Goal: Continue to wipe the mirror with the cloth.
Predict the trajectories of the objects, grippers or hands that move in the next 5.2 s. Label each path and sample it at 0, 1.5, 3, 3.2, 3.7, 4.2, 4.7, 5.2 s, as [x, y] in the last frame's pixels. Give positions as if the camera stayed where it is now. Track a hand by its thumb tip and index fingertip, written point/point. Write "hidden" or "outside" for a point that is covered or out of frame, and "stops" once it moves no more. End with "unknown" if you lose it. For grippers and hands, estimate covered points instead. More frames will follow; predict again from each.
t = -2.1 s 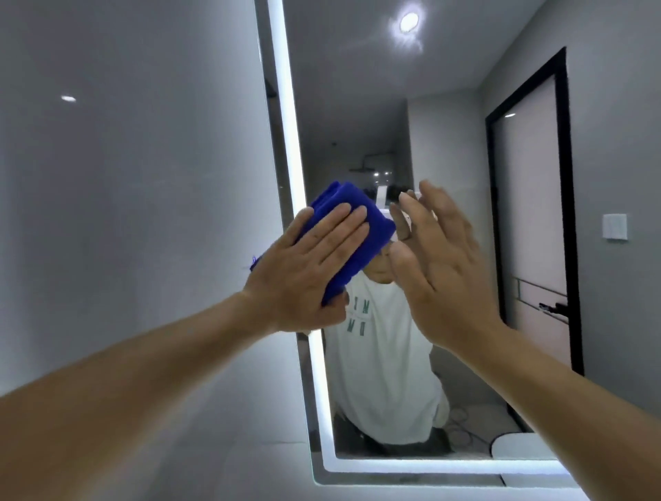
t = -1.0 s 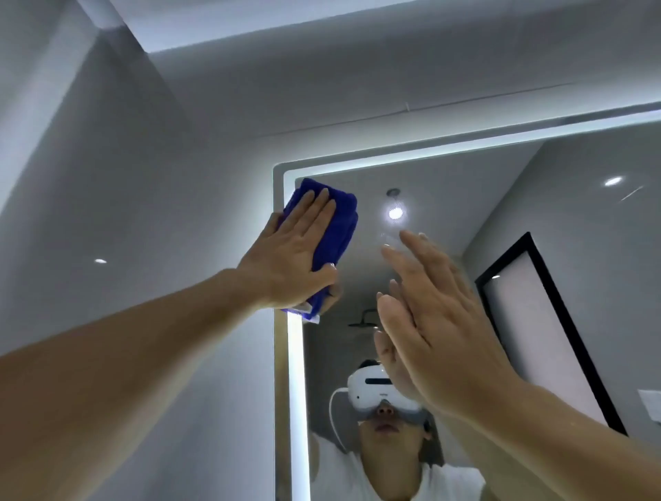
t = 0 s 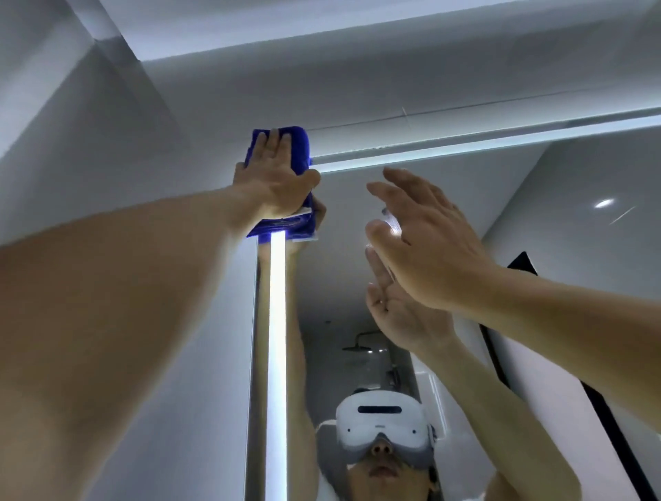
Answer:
blue cloth: [281, 184] [301, 236] outside outside [430, 244] [300, 316] [588, 293] outside
left hand: [307, 175]/[281, 138] [260, 179]/[271, 157] [554, 189]/[535, 147] [546, 193]/[512, 151] [342, 212]/[330, 174] [277, 257]/[279, 215] [540, 243]/[498, 190] outside/[616, 228]
right hand: [373, 220]/[366, 176] [276, 239]/[297, 185] outside [659, 187]/outside [400, 246]/[411, 193] [260, 351]/[268, 281] [578, 321]/[569, 256] outside

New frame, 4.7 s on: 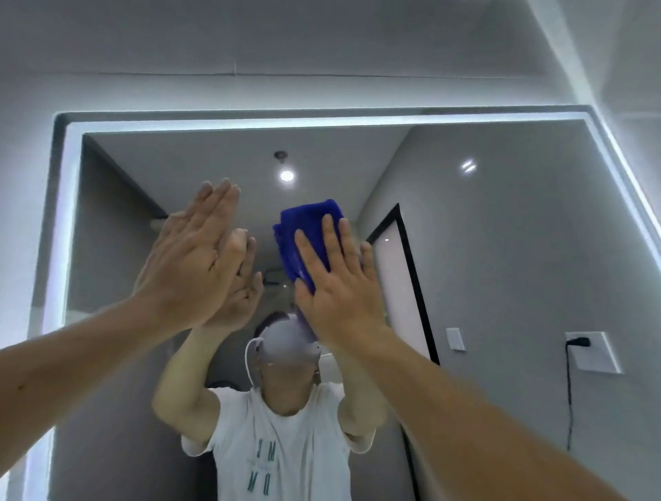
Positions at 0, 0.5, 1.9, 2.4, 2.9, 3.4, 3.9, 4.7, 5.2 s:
blue cloth: [313, 258] [462, 252] [246, 237] [413, 220] [98, 347] [262, 368] [508, 369] outside outside
left hand: [237, 230]/[234, 182] [337, 258]/[325, 215] [160, 280]/[135, 242] [169, 258]/[167, 207] outside/[3, 250] [156, 352]/[157, 296] [294, 375]/[286, 324] outside outside
right hand: [302, 278]/[307, 231] [452, 258]/[463, 218] [234, 245]/[234, 199] [393, 222]/[418, 187] [51, 382]/[69, 319] [250, 411]/[257, 354] [492, 384]/[506, 335] outside outside

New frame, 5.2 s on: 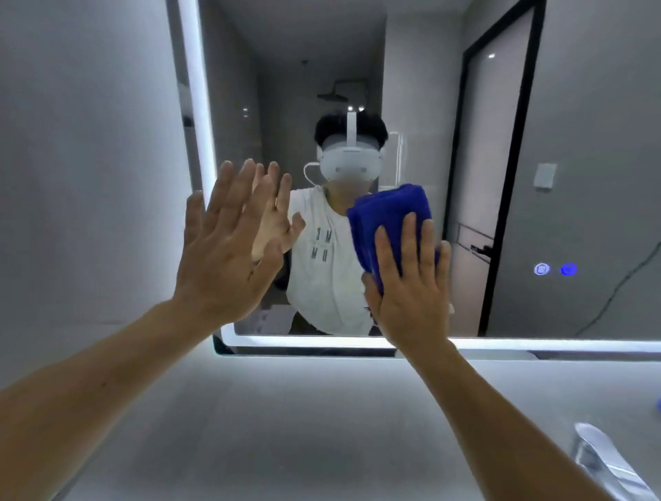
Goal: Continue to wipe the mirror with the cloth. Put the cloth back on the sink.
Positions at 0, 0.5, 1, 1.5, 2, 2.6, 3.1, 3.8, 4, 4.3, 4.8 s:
blue cloth: [393, 243] [479, 272] [227, 303] [347, 324] [534, 329] outside outside outside outside outside outside
left hand: [280, 230]/[266, 176] [296, 260]/[286, 204] [177, 283]/[172, 232] [304, 299]/[296, 249] [484, 318]/[475, 263] outside outside outside outside outside outside
right hand: [375, 266]/[391, 227] [448, 281]/[486, 249] [209, 325]/[210, 289] [351, 357]/[334, 327] [537, 357]/[522, 332] outside outside outside outside outside outside/[514, 474]

